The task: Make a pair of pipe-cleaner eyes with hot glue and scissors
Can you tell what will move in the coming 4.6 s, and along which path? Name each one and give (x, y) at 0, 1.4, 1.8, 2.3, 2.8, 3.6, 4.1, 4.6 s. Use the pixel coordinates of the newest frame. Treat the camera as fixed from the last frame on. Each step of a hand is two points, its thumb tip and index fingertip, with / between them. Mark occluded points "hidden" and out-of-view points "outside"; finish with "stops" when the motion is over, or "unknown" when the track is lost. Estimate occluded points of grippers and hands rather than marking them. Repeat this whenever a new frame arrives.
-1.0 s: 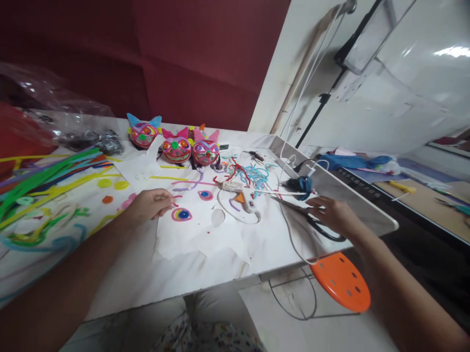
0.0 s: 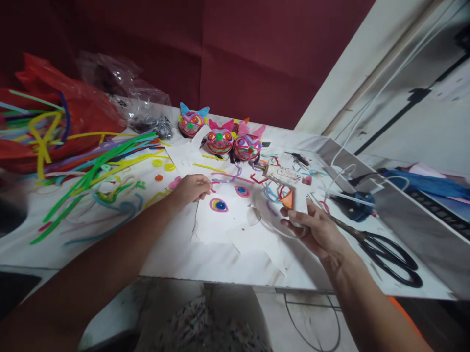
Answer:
white hot glue gun: (292, 186) (235, 192) (232, 193) (228, 194) (227, 197) (226, 197) (228, 194) (228, 192)
right hand: (286, 212)/(288, 200) (250, 216)/(265, 218) (247, 216)/(263, 217) (245, 217)/(263, 218) (247, 218)/(260, 221) (246, 221)/(259, 220) (247, 218)/(260, 216) (248, 217)/(257, 213)

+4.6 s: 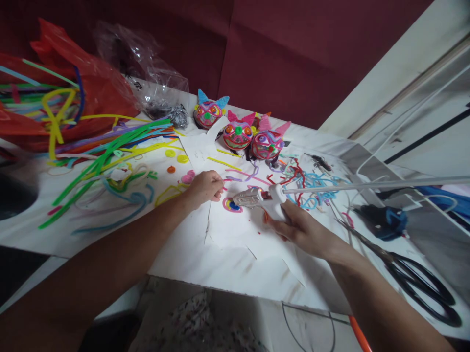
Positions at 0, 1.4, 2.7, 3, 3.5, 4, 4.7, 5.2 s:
white hot glue gun: (264, 199) (276, 205) (273, 204) (273, 204) (279, 205) (286, 216) (277, 217) (274, 217)
left hand: (223, 185)/(223, 185) (217, 187)/(220, 186) (222, 204)/(228, 206) (223, 204)/(227, 206) (225, 206)/(221, 210) stops
right hand: (268, 223)/(278, 220) (275, 229)/(294, 232) (271, 227)/(285, 229) (272, 227)/(286, 228) (278, 229)/(294, 232) (283, 240)/(299, 244) (276, 241)/(284, 245) (273, 239)/(282, 243)

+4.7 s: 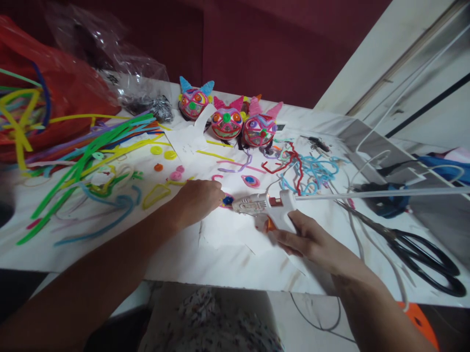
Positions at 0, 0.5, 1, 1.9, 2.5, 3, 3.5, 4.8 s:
white hot glue gun: (271, 207) (268, 208) (269, 208) (283, 212) (322, 213) (347, 206) hidden (330, 211)
right hand: (271, 233)/(280, 235) (268, 230)/(278, 234) (270, 231)/(281, 235) (281, 236)/(299, 247) (318, 239)/(349, 251) (340, 226)/(357, 234) unknown

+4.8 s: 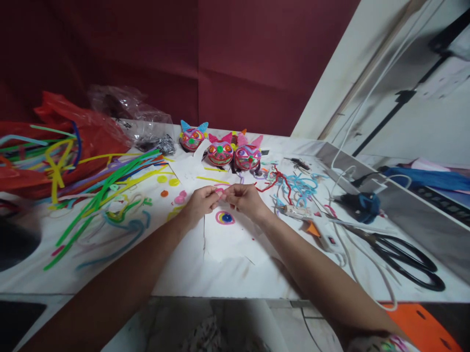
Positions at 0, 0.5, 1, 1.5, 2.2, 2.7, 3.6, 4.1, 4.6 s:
short pink pipe cleaner piece: (220, 193) (222, 193) (224, 199) (221, 211) (220, 211) (220, 213) (222, 214) stops
left hand: (225, 194)/(221, 198) (224, 199)/(220, 193) (225, 204)/(222, 202) (217, 215)/(218, 213) (214, 216)/(220, 212) (214, 215)/(220, 215) (214, 214)/(220, 216) (214, 213)/(221, 217) (218, 215)/(222, 219)
right hand: (219, 196)/(224, 198) (225, 196)/(229, 199) (228, 201)/(228, 201) (227, 210)/(224, 212) (228, 212)/(222, 214) stops

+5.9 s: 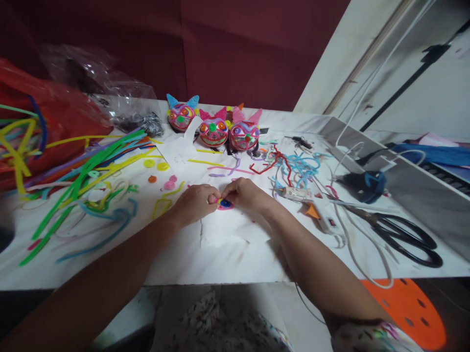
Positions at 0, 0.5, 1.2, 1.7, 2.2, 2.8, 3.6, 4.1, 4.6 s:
right hand: (231, 199)/(221, 201) (229, 197)/(223, 199) (226, 199)/(224, 199) (231, 206)/(222, 207) (224, 211)/(221, 211) (225, 213)/(219, 212) (225, 213)/(219, 213) (235, 204)/(224, 202) (231, 203)/(224, 202)

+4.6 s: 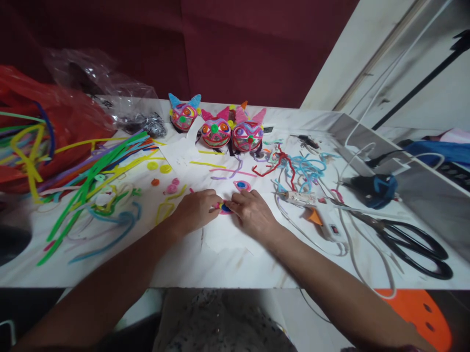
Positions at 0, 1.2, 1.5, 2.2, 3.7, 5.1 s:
white hot glue gun: (317, 207) (316, 207) (315, 205) hidden (268, 201) (263, 199)
right hand: (232, 208)/(225, 205) (325, 211)/(314, 207) (326, 214)/(326, 218) unknown

